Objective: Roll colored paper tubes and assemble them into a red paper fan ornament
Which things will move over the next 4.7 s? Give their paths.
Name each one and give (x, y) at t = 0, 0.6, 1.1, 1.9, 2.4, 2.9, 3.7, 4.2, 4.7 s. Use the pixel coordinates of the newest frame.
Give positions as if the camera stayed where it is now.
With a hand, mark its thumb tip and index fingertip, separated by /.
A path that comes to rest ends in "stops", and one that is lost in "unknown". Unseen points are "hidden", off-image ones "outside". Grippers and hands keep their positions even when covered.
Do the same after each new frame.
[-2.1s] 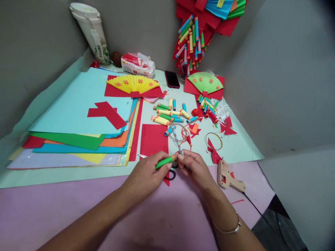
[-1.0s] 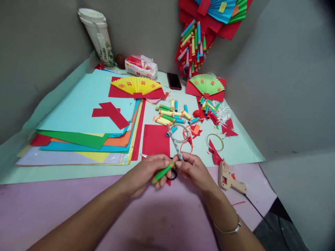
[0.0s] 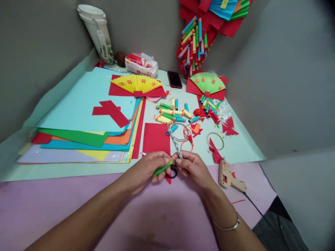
green paper tube with orange ends: (163, 168) (162, 167) (162, 163) (175, 147) (171, 147) (172, 148) (172, 148) (170, 148) (165, 148)
thin patterned pen: (175, 143) (176, 144) (177, 144) (194, 133) (190, 136) (187, 137) (188, 139) (185, 137) (184, 139)
left hand: (173, 159)/(174, 165) (169, 156)/(172, 167) (166, 155)/(172, 158) (165, 151)/(160, 150) (163, 145)/(159, 148) (163, 148)/(159, 150) (165, 151)/(161, 150) (163, 148)/(157, 148) (159, 144)/(153, 146)
right hand: (176, 160)/(171, 161) (176, 160)/(173, 161) (174, 161)/(174, 161) (186, 151)/(187, 150) (182, 154)/(183, 153) (185, 150)/(185, 155) (184, 150)/(187, 157) (183, 151)/(185, 158) (181, 152)/(178, 156)

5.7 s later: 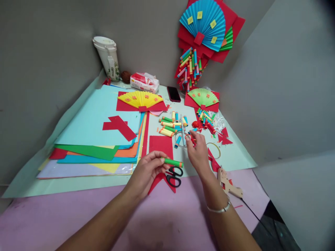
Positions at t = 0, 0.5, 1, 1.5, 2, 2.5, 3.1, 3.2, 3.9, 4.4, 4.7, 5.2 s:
green paper tube with orange ends: (173, 162) (179, 165) (190, 181) (187, 183) (201, 177) (205, 175) (211, 170) (212, 171) (212, 174) (217, 182) stops
beige hot glue gun: (226, 184) (226, 184) (226, 184) (226, 184) (225, 180) (230, 181) (222, 186) (222, 187) (253, 190) (251, 197) (246, 197) (241, 196)
red triangular paper scrap: (215, 166) (215, 166) (215, 166) (215, 166) (215, 166) (215, 166) (212, 169) (212, 169) (217, 173) (221, 170) stops
left hand: (166, 159)/(166, 157) (171, 165)/(171, 162) (185, 186)/(180, 174) (182, 178)/(180, 177) (203, 171)/(203, 171) (208, 168)/(208, 169) (216, 165)/(213, 166) (217, 166)/(214, 168) (215, 169)/(213, 172) (218, 175)/(220, 176) (217, 175)/(219, 178) (217, 175)/(219, 178)
right hand: (188, 138)/(189, 131) (176, 174)/(177, 167) (187, 185)/(187, 179) (202, 196)/(200, 181) (233, 190)/(228, 174) (237, 193)/(233, 176) (234, 194)/(225, 178) (234, 194)/(225, 179) (247, 195)/(244, 185) (243, 203)/(238, 195) (240, 201)/(234, 194) (237, 202)/(234, 199)

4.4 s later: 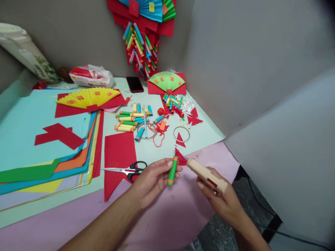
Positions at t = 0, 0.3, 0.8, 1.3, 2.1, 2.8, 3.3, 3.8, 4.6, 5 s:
beige hot glue gun: (207, 176) (202, 177) stops
right hand: (200, 184)/(196, 177) (197, 183)/(192, 178) (197, 185)/(193, 183) (197, 183)/(193, 181) (199, 185)/(195, 183) (199, 185)/(196, 185) (198, 186)/(191, 178) (199, 185)/(195, 185) (200, 186)/(193, 180) (199, 186)/(192, 179)

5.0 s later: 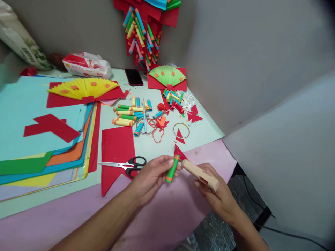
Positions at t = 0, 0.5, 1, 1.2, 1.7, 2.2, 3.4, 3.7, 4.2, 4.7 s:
green paper tube with orange ends: (173, 169) (172, 170) (171, 170) (171, 170) (153, 164) (149, 164) (140, 168) (133, 172) (126, 176) (125, 176)
beige hot glue gun: (200, 175) (199, 175) (209, 175) (202, 178) (187, 168) (186, 169) (190, 170) stops
left hand: (175, 162)/(177, 164) (175, 162)/(178, 164) (174, 163)/(177, 164) (174, 163)/(178, 164) (155, 159)/(158, 158) (150, 158)/(155, 157) (143, 161)/(146, 159) (136, 164)/(141, 165) (129, 166)/(135, 172) (131, 164)/(135, 170)
right hand: (198, 182)/(192, 175) (198, 182)/(191, 174) (202, 180)/(198, 177) (199, 183)/(196, 184) (194, 174)/(188, 161) (197, 176)/(188, 164) (211, 167)/(202, 155) (165, 161)/(161, 156) (139, 166)/(136, 164) (136, 168)/(139, 166)

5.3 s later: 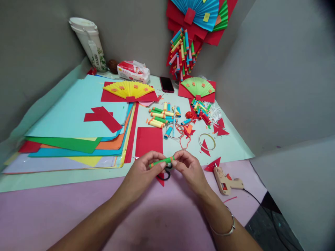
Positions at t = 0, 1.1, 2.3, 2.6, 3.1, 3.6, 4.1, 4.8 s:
green paper tube with orange ends: (162, 162) (160, 163) (167, 153) (167, 153) stops
left hand: (169, 163)/(166, 161) (167, 164)/(165, 162) (158, 155)/(156, 156) (159, 157)/(157, 157) stops
right hand: (172, 162)/(174, 161) (170, 162)/(173, 162) (177, 154)/(178, 156) (177, 155)/(179, 157) stops

